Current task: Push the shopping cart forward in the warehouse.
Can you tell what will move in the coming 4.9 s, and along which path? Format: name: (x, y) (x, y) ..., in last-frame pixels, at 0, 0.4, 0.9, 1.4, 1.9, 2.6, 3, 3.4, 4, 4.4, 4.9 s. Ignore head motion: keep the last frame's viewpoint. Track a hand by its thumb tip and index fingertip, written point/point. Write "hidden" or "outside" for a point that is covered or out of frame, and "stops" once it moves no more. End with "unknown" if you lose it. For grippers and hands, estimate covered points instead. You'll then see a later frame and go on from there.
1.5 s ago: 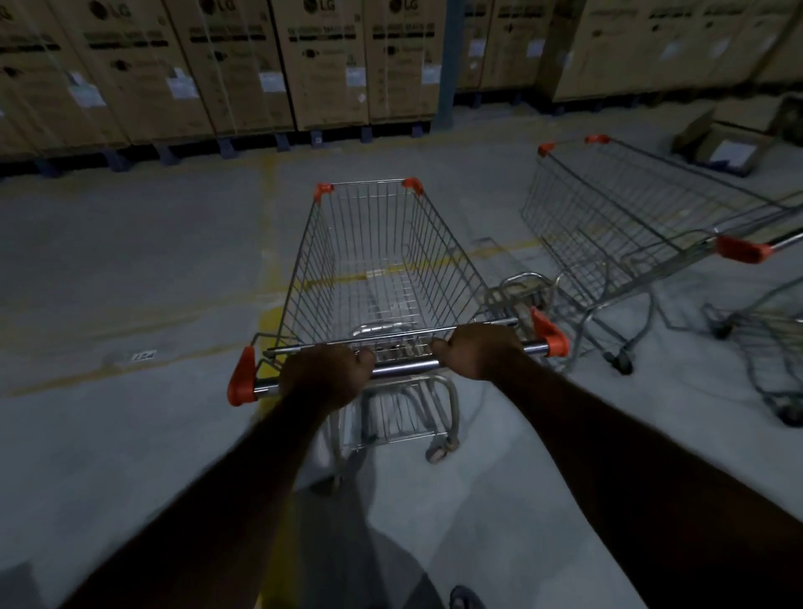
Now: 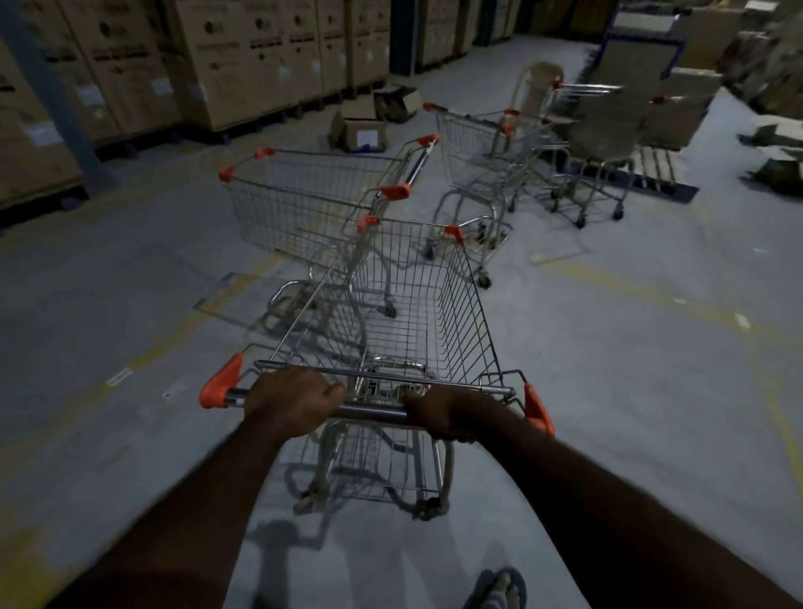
metal shopping cart with orange corners: (395, 326) (455, 309) (558, 294) (658, 268) (734, 237) (784, 194) outside outside outside outside outside
left hand: (344, 381)/(309, 405) (413, 359)/(379, 370) (507, 331)/(472, 340) (601, 298)/(563, 309) (679, 270)/(637, 279) (740, 225)/(708, 235) (781, 219)/(748, 227) outside outside outside outside
right hand: (407, 406)/(417, 427) (486, 400)/(471, 407) (557, 354)/(575, 383) (643, 312)/(664, 353) (711, 295)/(713, 302) (768, 232)/(772, 256) (801, 228)/outside outside outside outside outside

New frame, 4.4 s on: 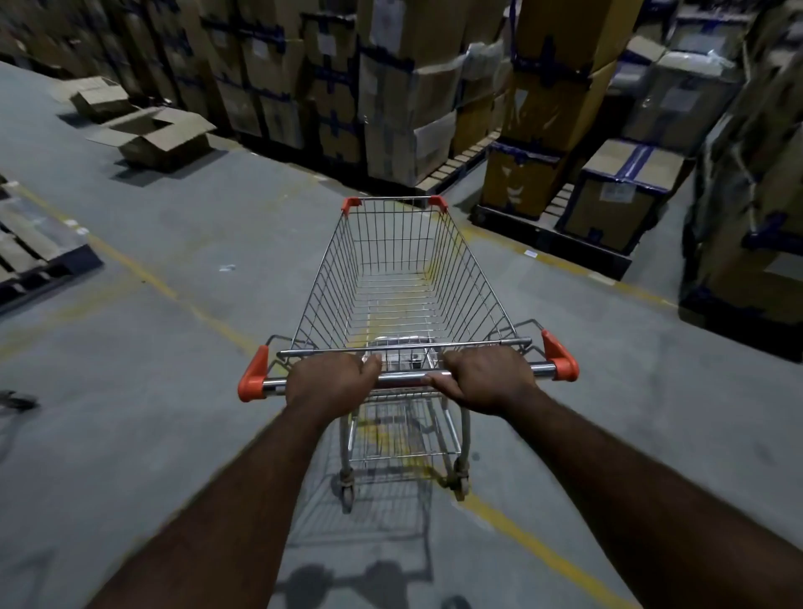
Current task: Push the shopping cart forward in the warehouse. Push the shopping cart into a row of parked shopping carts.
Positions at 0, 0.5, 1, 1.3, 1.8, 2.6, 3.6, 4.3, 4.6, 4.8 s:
metal shopping cart with orange corners: (399, 296) (407, 207) (408, 169) (407, 157) (412, 154) (433, 149) (443, 139) hidden hidden hidden
left hand: (379, 353)/(353, 373) (367, 257)/(343, 274) (374, 213)/(355, 227) (380, 194)/(364, 209) (371, 170)/(367, 181) (379, 170)/(382, 157) (304, 143)/(293, 115) unknown
right hand: (426, 372)/(448, 364) (398, 270)/(422, 279) (396, 223)/(418, 235) (396, 205)/(418, 222) (401, 196)/(407, 195) (407, 186)/(405, 166) (314, 135)/(317, 121) outside unknown

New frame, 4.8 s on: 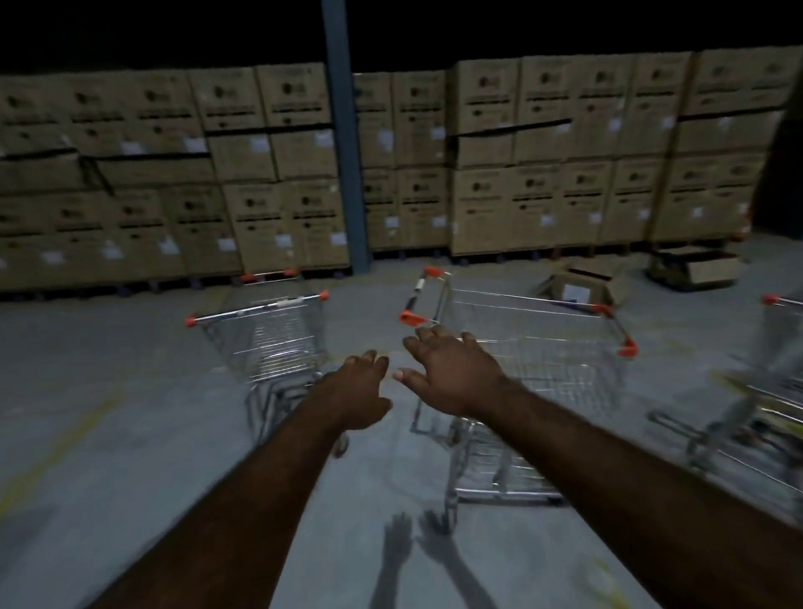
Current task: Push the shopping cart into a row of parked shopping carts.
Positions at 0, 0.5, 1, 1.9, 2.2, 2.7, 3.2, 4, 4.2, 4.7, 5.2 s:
metal shopping cart with orange corners: (270, 339) (270, 339) (270, 339) (287, 327) (292, 328) (298, 335) (310, 350) (336, 404) (342, 420) (314, 522) outside
left hand: (391, 399)/(384, 353) (291, 338)/(279, 310) (224, 312)/(217, 294) (227, 304)/(226, 319) (224, 304)/(222, 323) (194, 322)/(184, 329) (178, 335)/(161, 342) (137, 380)/(145, 384) (134, 389)/(152, 395) (101, 431)/(126, 432) (18, 497)/(73, 511)
right hand: (397, 367)/(406, 334) (304, 310)/(309, 294) (240, 287)/(250, 280) (256, 297)/(273, 309) (252, 302)/(271, 313) (210, 315)/(232, 335) (181, 334)/(207, 352) (145, 405)/(162, 410) (132, 418)/(146, 431) (58, 473)/(61, 497) outside

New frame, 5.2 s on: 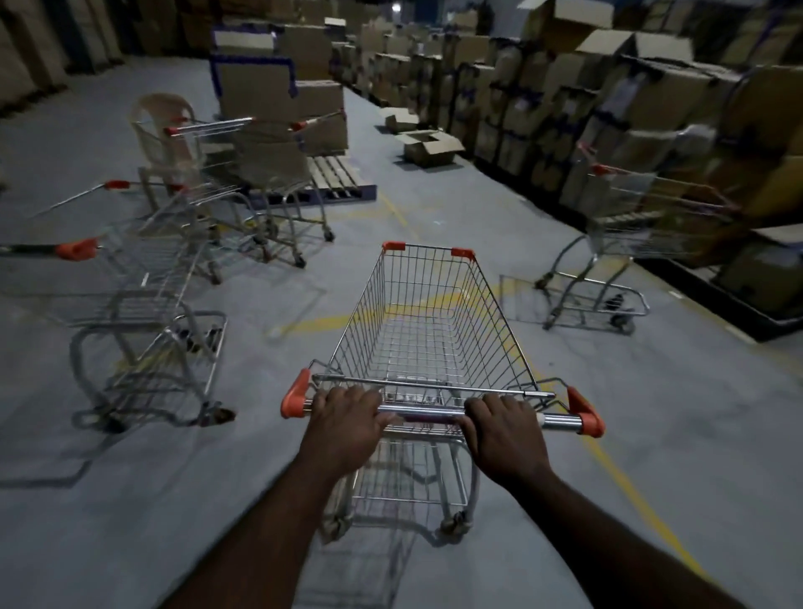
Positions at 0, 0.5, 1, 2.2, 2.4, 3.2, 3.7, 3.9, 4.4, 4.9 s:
metal shopping cart with orange corners: (424, 333) (533, 292) (604, 260) (681, 219) (708, 212) (766, 193) (801, 192) outside outside outside
left hand: (395, 413)/(378, 406) (487, 354)/(472, 352) (547, 307)/(529, 312) (630, 239)/(620, 246) (657, 236)/(645, 239) (727, 220)/(718, 224) (769, 221)/(765, 221) (791, 222)/(786, 217) outside/(802, 215) (771, 177)/(761, 176)
right hand: (462, 414)/(474, 417) (545, 369)/(556, 375) (595, 331)/(603, 339) (662, 262)/(667, 273) (689, 254)/(693, 264) (766, 223)/(766, 240) outside outside outside (788, 169)/(792, 164)

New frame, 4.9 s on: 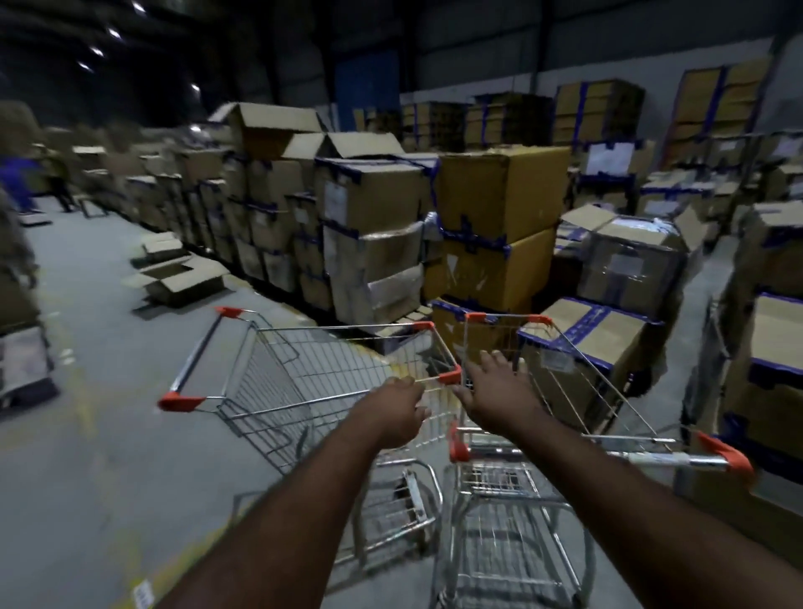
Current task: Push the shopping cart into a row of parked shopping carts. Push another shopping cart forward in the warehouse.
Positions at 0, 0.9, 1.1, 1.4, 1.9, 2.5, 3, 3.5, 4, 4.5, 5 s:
left hand: (430, 407)/(421, 393) outside unknown
right hand: (453, 382)/(462, 356) outside unknown

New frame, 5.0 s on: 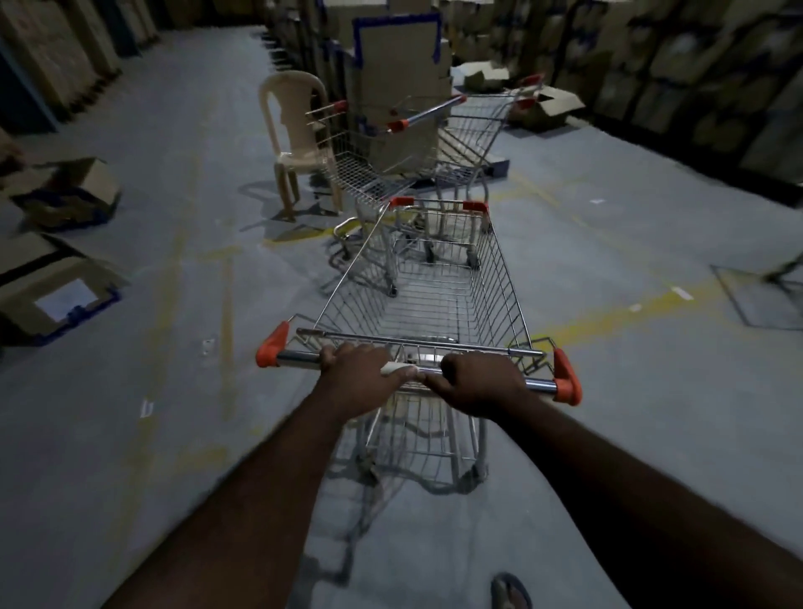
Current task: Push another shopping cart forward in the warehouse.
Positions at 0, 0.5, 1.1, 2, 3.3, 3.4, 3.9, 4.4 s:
metal shopping cart with white handle label: (427, 289) (462, 311) (576, 340) outside outside outside outside outside
left hand: (413, 367)/(383, 361) (402, 402)/(368, 400) (499, 423)/(465, 413) (797, 499)/(734, 473) outside outside outside outside
right hand: (418, 374)/(454, 381) (395, 411)/(439, 428) (496, 434)/(537, 466) (801, 515)/outside outside outside outside outside

